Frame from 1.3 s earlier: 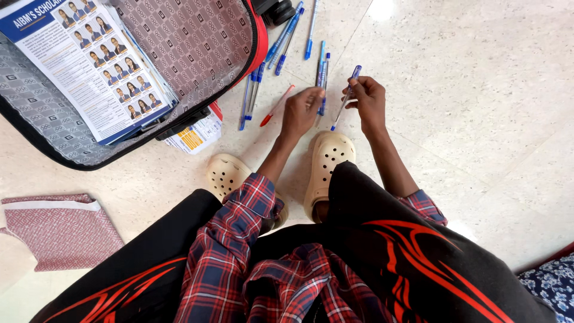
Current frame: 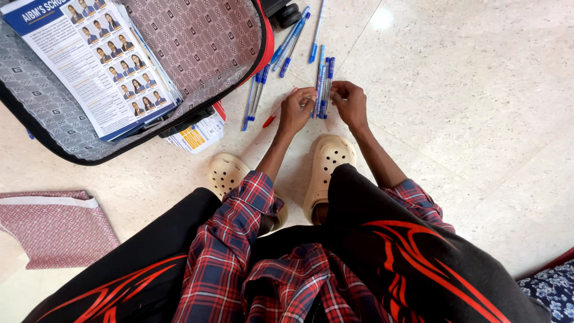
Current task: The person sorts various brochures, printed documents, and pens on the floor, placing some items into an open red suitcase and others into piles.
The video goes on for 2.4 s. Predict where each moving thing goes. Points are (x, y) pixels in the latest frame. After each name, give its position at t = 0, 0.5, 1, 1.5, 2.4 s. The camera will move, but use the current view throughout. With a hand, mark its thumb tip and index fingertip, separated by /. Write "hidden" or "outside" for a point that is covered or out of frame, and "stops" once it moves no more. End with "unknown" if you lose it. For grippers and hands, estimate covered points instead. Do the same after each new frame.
bunch of blue pens: (320, 84) (322, 84) (329, 80) (294, 133) (346, 88)
red pen: (278, 109) (278, 109) (278, 109) (280, 105) (287, 92)
left hand: (313, 98)/(314, 89) (317, 100)/(317, 88) (307, 91)/(306, 77) (287, 113)/(280, 103) (296, 94)/(295, 92)
right hand: (332, 92)/(334, 84) (323, 94)/(326, 85) (321, 81)/(320, 86) (298, 137)/(295, 127) (340, 103)/(337, 100)

